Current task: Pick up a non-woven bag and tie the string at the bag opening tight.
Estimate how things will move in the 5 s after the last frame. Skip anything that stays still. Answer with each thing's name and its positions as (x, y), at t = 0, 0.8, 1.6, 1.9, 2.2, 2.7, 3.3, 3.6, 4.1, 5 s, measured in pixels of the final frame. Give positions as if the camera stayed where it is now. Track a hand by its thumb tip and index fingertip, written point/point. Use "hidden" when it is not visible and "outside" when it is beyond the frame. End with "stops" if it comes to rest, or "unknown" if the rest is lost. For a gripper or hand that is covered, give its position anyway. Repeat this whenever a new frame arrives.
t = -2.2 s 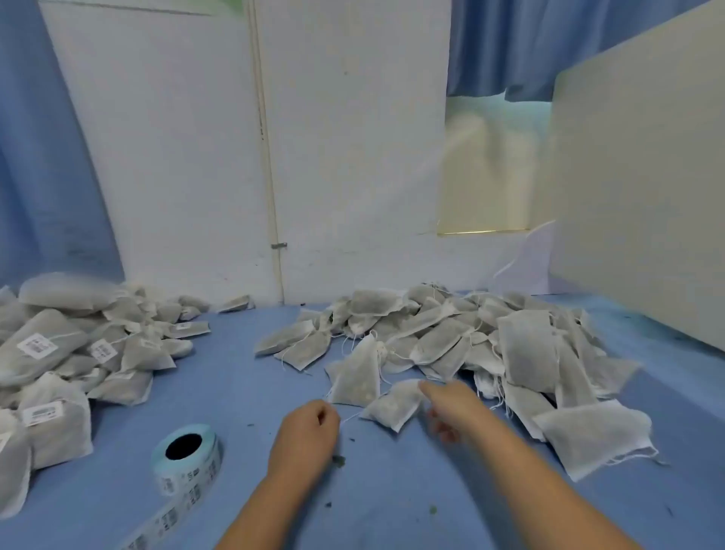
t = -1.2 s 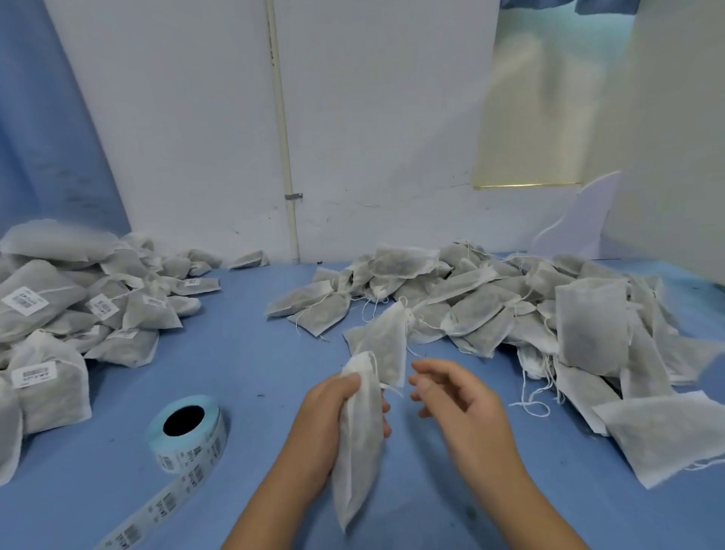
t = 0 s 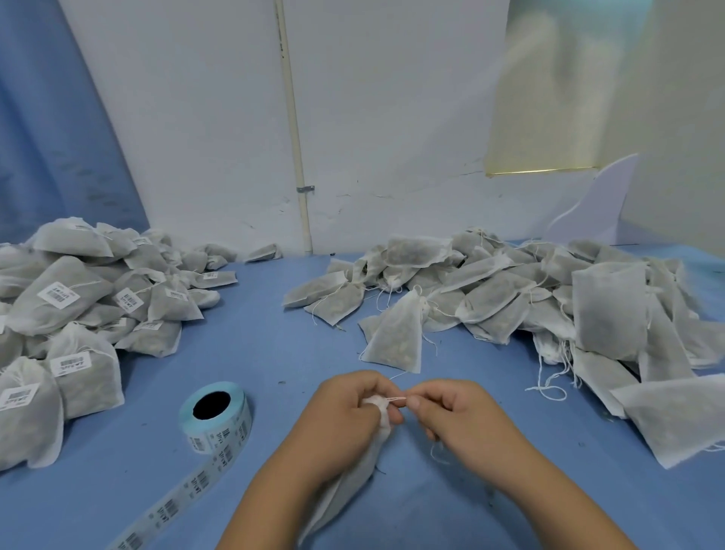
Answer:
white non-woven drawstring bag: (349, 471) (387, 399) (393, 375) (391, 375) (395, 378) (414, 369) (408, 379) (409, 384) (402, 384) (421, 381)
left hand: (373, 410)/(409, 409) (446, 303)/(434, 332) (415, 279)/(432, 293) (441, 317)/(424, 336) (457, 320)/(450, 342) (442, 281)/(445, 306) (447, 290)/(441, 322) (451, 296)/(440, 330) (451, 309)/(451, 342) (467, 301)/(453, 324)
right hand: (406, 397)/(393, 411) (442, 291)/(440, 292) (424, 302)/(422, 315) (444, 311)/(438, 323) (460, 307)/(463, 314) (468, 263)/(466, 245) (440, 307)/(447, 312) (441, 319)/(449, 324) (460, 333)/(455, 338) (464, 327)/(467, 330)

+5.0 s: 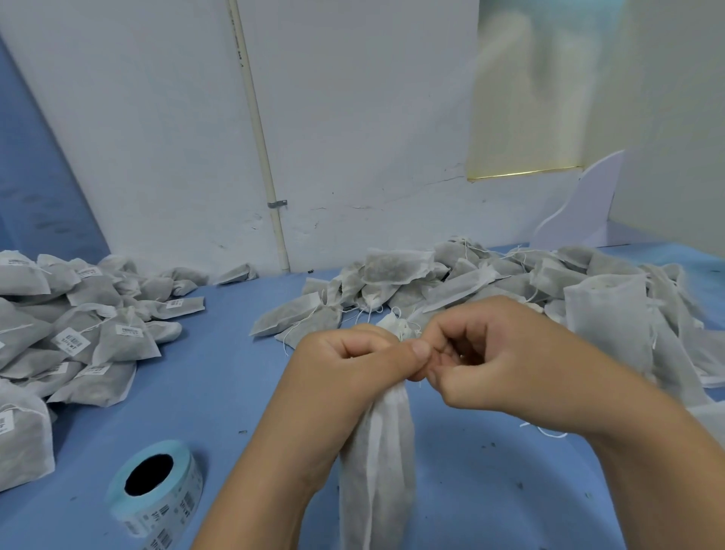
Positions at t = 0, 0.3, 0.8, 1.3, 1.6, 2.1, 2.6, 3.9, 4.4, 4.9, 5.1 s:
white non-woven drawstring bag: (378, 465) (382, 460) (382, 462) (386, 463) (376, 462) (396, 449) (392, 445) (344, 462) (369, 383) (348, 461) (356, 460)
left hand: (434, 354)/(420, 380) (416, 333)/(422, 369) (419, 336)/(422, 373) (432, 347)/(426, 369) (448, 346)/(421, 367) (420, 317)/(424, 354) (411, 309)/(415, 346) (408, 358)/(408, 371) (408, 358)/(415, 364) (403, 347)/(405, 357) (413, 354)/(408, 374)
right hand: (435, 384)/(438, 389) (419, 361)/(427, 363) (422, 367)/(425, 372) (426, 367)/(432, 374) (429, 367)/(435, 377) (429, 362)/(429, 364) (392, 339)/(401, 322) (399, 344)/(412, 375) (391, 355)/(401, 381) (390, 350)/(405, 371) (398, 341)/(403, 370)

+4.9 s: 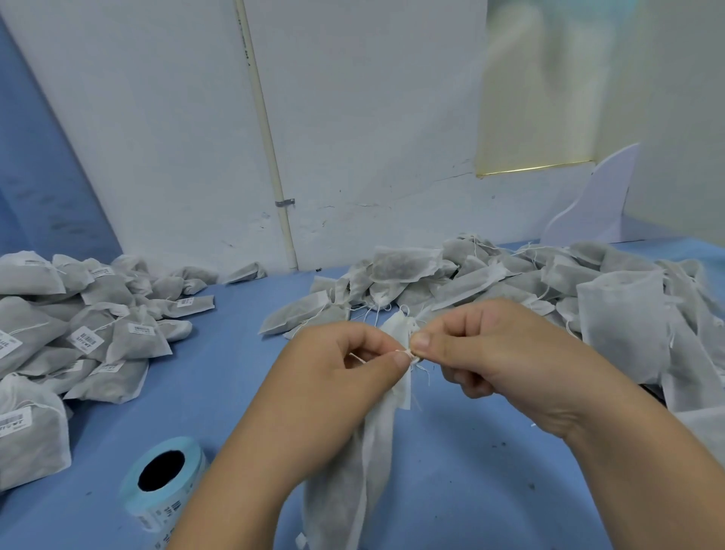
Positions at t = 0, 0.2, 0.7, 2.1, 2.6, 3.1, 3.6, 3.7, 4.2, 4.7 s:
white non-woven drawstring bag: (357, 459) (365, 458) (368, 453) (410, 477) (457, 380) (424, 437) (422, 457) (418, 460) (405, 388) (396, 376)
left hand: (412, 345)/(414, 356) (423, 352)/(417, 373) (406, 347)/(409, 371) (409, 417)/(422, 423) (482, 413)/(457, 347) (430, 366)/(431, 397) (440, 405)/(454, 406) (431, 419)/(450, 420) (388, 329)/(397, 351) (392, 329)/(406, 341)
right hand: (399, 348)/(414, 370) (407, 339)/(412, 368) (405, 339)/(412, 347) (468, 315)/(464, 322) (450, 304)/(450, 308) (465, 288)/(459, 287) (490, 283)/(487, 292) (489, 285)/(487, 294) (416, 352)/(415, 359) (404, 357)/(398, 365)

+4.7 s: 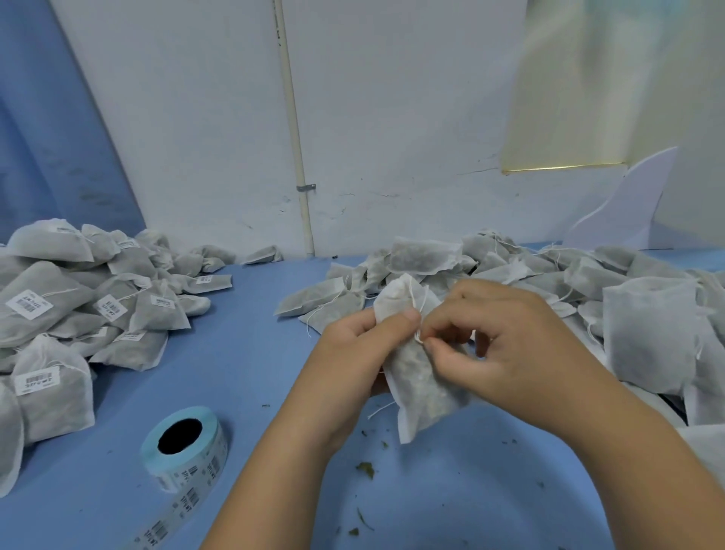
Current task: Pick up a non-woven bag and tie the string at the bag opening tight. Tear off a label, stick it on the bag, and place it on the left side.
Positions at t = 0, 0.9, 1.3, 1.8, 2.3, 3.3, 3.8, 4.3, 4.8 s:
white non-woven drawstring bag: (417, 363) outside outside outside outside outside outside outside outside
blue roll of barcode labels: (185, 448) (185, 448) (185, 440) (206, 426) (247, 372) stops
left hand: (416, 317)/(427, 330) outside outside outside outside outside outside unknown
right hand: (426, 345)/(420, 352) outside (68, 525)/(56, 504) (190, 452)/(184, 445) (245, 385)/(234, 363) outside outside outside outside

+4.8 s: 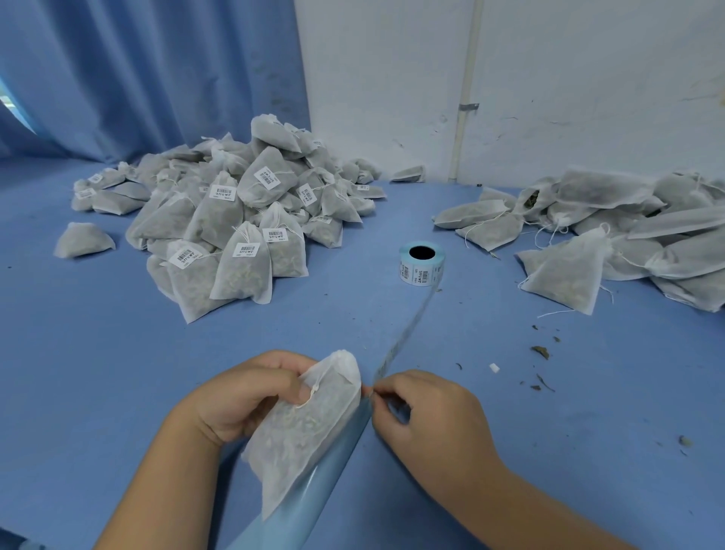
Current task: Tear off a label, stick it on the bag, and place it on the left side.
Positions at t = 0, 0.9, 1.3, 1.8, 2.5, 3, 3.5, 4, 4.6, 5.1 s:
white non-woven drawstring bag: (302, 428) (301, 436) (300, 443) (296, 441) (352, 342) (629, 331) (637, 355) (641, 353) (636, 354) (683, 391)
white barcode label: (375, 387) (371, 394) (378, 397) (393, 395) (540, 353) outside (701, 314) (662, 326) (654, 323) (672, 355)
left hand: (307, 411)/(341, 406) (307, 414)/(339, 418) (310, 421)/(340, 416) (310, 425)/(335, 428) (352, 322)/(377, 318) (625, 305)/(616, 312) (647, 340)/(633, 336) (655, 339)/(651, 337) (633, 325)/(646, 347) (669, 359)/(668, 352)
right hand: (369, 395)/(372, 406) (371, 399)/(360, 406) (383, 399)/(383, 415) (404, 398)/(404, 414) (557, 361)/(556, 373) outside (718, 337)/(703, 354) (673, 350)/(659, 346) (651, 348)/(636, 350) (685, 336)/(657, 346)

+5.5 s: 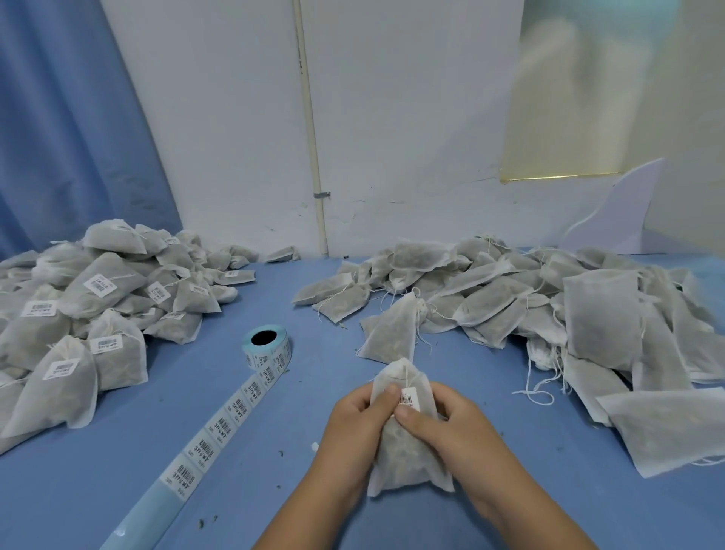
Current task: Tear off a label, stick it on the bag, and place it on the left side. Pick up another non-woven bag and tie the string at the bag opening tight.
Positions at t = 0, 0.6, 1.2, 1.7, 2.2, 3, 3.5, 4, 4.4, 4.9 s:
white non-woven drawstring bag: (408, 433) (257, 424) (31, 369) outside outside hidden hidden hidden hidden hidden
white non-woven drawstring bag: (392, 331) (392, 331) (392, 331) (392, 331) (392, 331) (392, 331) (389, 329) (365, 348) (390, 402) (391, 427)
white barcode label: (406, 400) (248, 393) (17, 352) (9, 340) (2, 330) hidden hidden hidden hidden hidden
left hand: (401, 385)/(416, 395) (253, 417)/(269, 414) (13, 384)/(22, 383) outside (13, 327)/(2, 311) (368, 357)/(377, 355) (361, 367)/(375, 358) (382, 341)/(379, 328) (382, 351)/(403, 361) (405, 370)/(418, 400)
right hand: (394, 411)/(392, 404) (250, 381)/(242, 394) (103, 364)/(96, 386) (173, 352)/(163, 373) (199, 363)/(189, 383) (402, 378)/(393, 385) (391, 329)/(409, 334) (363, 365)/(366, 377) (432, 356)/(423, 357) (423, 368)/(411, 370)

